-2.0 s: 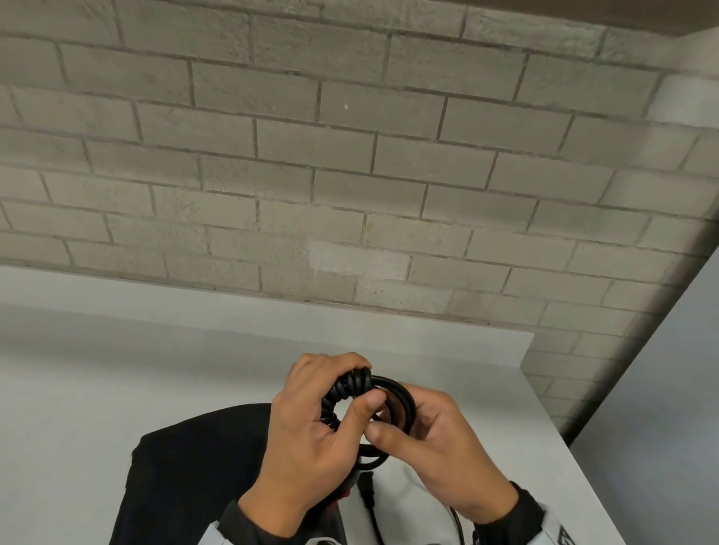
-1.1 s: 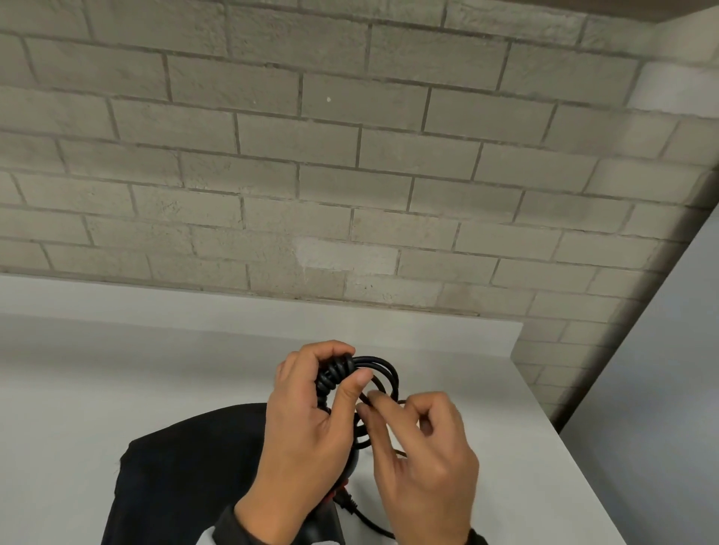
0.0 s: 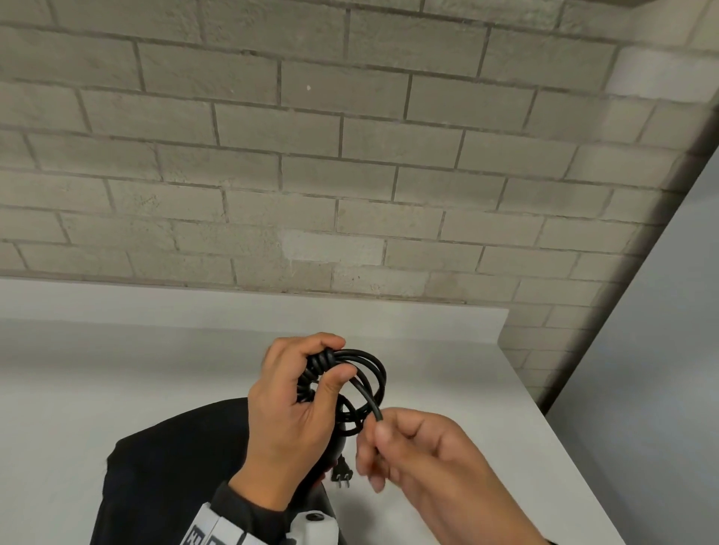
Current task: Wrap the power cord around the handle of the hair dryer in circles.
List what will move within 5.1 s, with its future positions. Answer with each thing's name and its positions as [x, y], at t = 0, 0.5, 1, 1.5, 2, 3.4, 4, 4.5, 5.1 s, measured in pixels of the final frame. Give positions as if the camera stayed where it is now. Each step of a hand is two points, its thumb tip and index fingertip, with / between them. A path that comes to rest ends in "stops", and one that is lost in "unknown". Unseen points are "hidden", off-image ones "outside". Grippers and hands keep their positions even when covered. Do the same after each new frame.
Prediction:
black power cord: [351, 380] [351, 381] [323, 363] [333, 376] [350, 377] [352, 387] [345, 377] [344, 390] [352, 381]
black hair dryer: [319, 474] [318, 475] [303, 452] [308, 465] [324, 468] [326, 470] [318, 477] [307, 488] [319, 481]
left hand: [344, 360]/[341, 338] [346, 363]/[343, 339] [307, 344]/[305, 326] [319, 353]/[315, 338] [339, 358]/[334, 345] [338, 361]/[338, 346] [350, 363]/[329, 347] [353, 374]/[329, 360] [344, 359]/[350, 342]
right hand: [366, 429]/[362, 457] [377, 457]/[375, 445] [399, 512]/[407, 536] [469, 521]/[479, 513] [348, 492]/[365, 453] [425, 482]/[430, 429] [374, 334]/[375, 337] [356, 334]/[356, 347] [358, 410]/[353, 400]

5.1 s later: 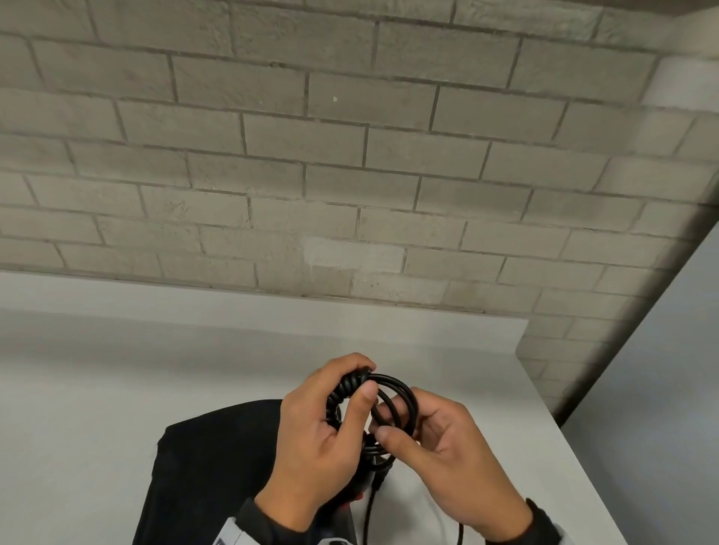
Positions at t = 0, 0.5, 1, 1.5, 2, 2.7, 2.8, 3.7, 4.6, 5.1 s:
black power cord: [375, 402] [371, 388] [369, 387] [383, 397] [371, 387] [362, 386] [367, 386] [365, 390] [369, 392] [371, 407]
black hair dryer: [344, 501] [345, 510] [346, 495] [351, 499] [341, 482] [335, 483] [340, 482] [337, 487] [343, 494] [338, 504]
left hand: [369, 382]/[374, 364] [374, 379]/[368, 351] [367, 379]/[363, 357] [378, 377]/[373, 357] [358, 366]/[353, 348] [348, 367]/[345, 347] [354, 368]/[351, 349] [352, 371]/[352, 354] [361, 376]/[361, 358] [396, 407]/[377, 365]
right hand: [380, 430]/[376, 421] [377, 421]/[373, 402] [395, 412]/[391, 423] [450, 437]/[412, 441] [416, 481]/[419, 460] [477, 517]/outside [479, 509]/[493, 544] [398, 496]/[379, 483] [404, 436]/[401, 423] [381, 353]/[374, 351]

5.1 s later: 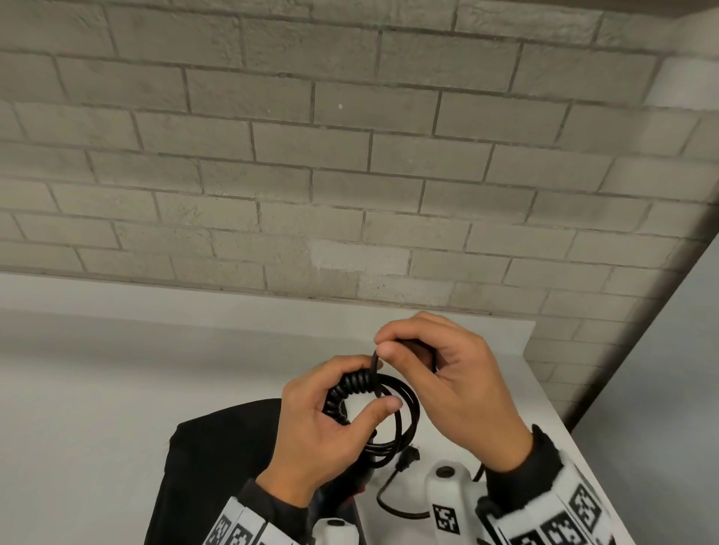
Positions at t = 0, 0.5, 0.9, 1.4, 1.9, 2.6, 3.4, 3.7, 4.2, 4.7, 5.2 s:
black power cord: [373, 400] [367, 401] [377, 393] [377, 386] [375, 383] [368, 382] [372, 387] [379, 393] [355, 380] [359, 385] [371, 391]
black hair dryer: [342, 492] [336, 497] [346, 485] [345, 478] [347, 478] [346, 474] [344, 480] [348, 483] [332, 470] [332, 483] [341, 491]
left hand: [397, 401]/[380, 360] [380, 389]/[358, 336] [377, 383]/[379, 356] [394, 388]/[387, 364] [395, 376]/[380, 358] [380, 375]/[369, 360] [372, 376]/[369, 359] [385, 383]/[385, 355] [355, 366]/[351, 345] [359, 367]/[356, 348] [373, 372]/[368, 353]
right hand: [382, 348]/[376, 346] [389, 353]/[375, 364] [388, 411]/[380, 396] [389, 398]/[378, 396] [380, 410]/[393, 375] [358, 410]/[363, 408] [426, 423]/[400, 430] [427, 412]/[412, 431] [431, 466]/[410, 475] [486, 517]/[449, 504] [357, 490]/[377, 470]

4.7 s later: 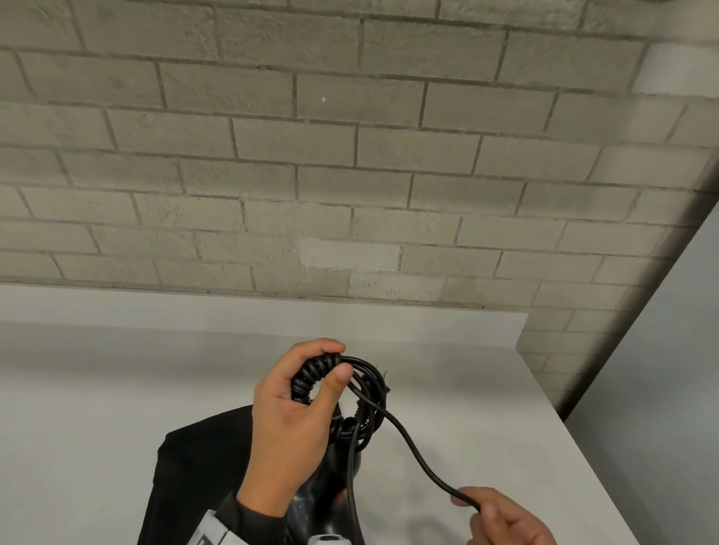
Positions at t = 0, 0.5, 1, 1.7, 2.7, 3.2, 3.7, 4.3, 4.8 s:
black power cord: [351, 389] [362, 395] [353, 389] [361, 393] [363, 408] [358, 408] [370, 399] [364, 388] [361, 384]
black hair dryer: [324, 494] [333, 503] [330, 498] [335, 500] [333, 517] [338, 516] [337, 507] [343, 506] [343, 498]
left hand: [349, 372]/[345, 352] [364, 376]/[358, 356] [349, 367]/[341, 351] [361, 382]/[352, 355] [386, 408]/[371, 373] [374, 400]/[366, 371] [382, 394]/[378, 347] [376, 375]/[379, 355] [361, 375]/[360, 350]
right hand: [484, 521]/[447, 506] [351, 500]/[371, 477] [372, 485]/[366, 488] [457, 509]/[471, 522] [378, 360]/[372, 354] [391, 384]/[367, 393] [370, 413]/[370, 411] [361, 415]/[363, 406] [374, 411]/[369, 411]

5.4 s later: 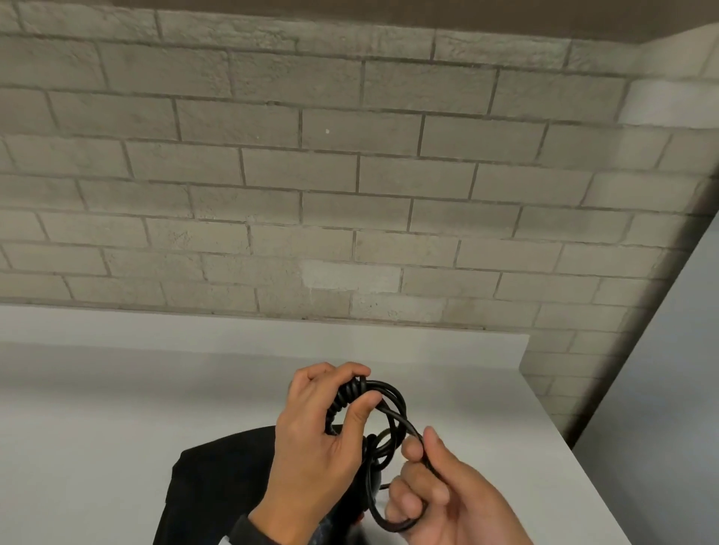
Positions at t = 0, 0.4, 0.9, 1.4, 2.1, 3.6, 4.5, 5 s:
black power cord: [373, 409] [361, 406] [361, 407] [365, 410] [361, 413] [369, 424] [363, 426] [360, 418]
black hair dryer: [348, 506] [338, 504] [340, 517] [343, 520] [338, 519] [341, 532] stops
left hand: [371, 395]/[368, 369] [356, 389]/[355, 361] [353, 389]/[354, 365] [356, 392]/[354, 368] [352, 393]/[350, 370] [372, 407]/[370, 379] [366, 412]/[367, 385] [372, 413]/[368, 388]
right hand: [430, 491]/[407, 474] [400, 543]/[385, 515] [483, 508]/[460, 485] [457, 508]/[478, 480] [383, 540]/[382, 533] [408, 396]/[403, 393] [357, 455]/[356, 427] [363, 452]/[398, 419]

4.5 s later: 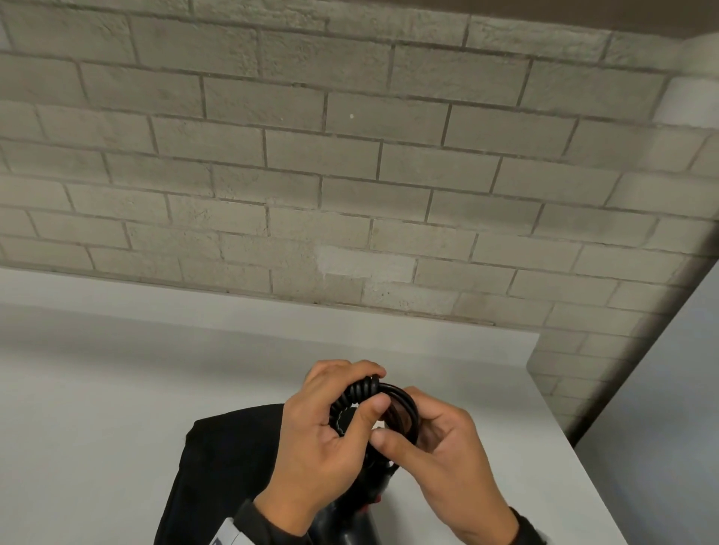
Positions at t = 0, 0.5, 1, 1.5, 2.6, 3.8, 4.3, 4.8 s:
black power cord: [377, 407] [374, 399] [370, 396] [380, 406] [386, 408] [362, 392] [375, 397] [377, 410]
left hand: [381, 394]/[383, 368] [387, 395]/[383, 371] [382, 395]/[373, 370] [392, 395]/[382, 374] [393, 397]/[386, 375] [360, 378]/[355, 361] [380, 384]/[373, 368] [406, 416]/[384, 374]
right hand: [370, 434]/[370, 408] [376, 431]/[411, 402] [371, 416]/[373, 410] [398, 409]/[397, 462] [388, 520]/[382, 497] [489, 542]/[460, 507] [406, 438]/[405, 420] [413, 372]/[397, 359]

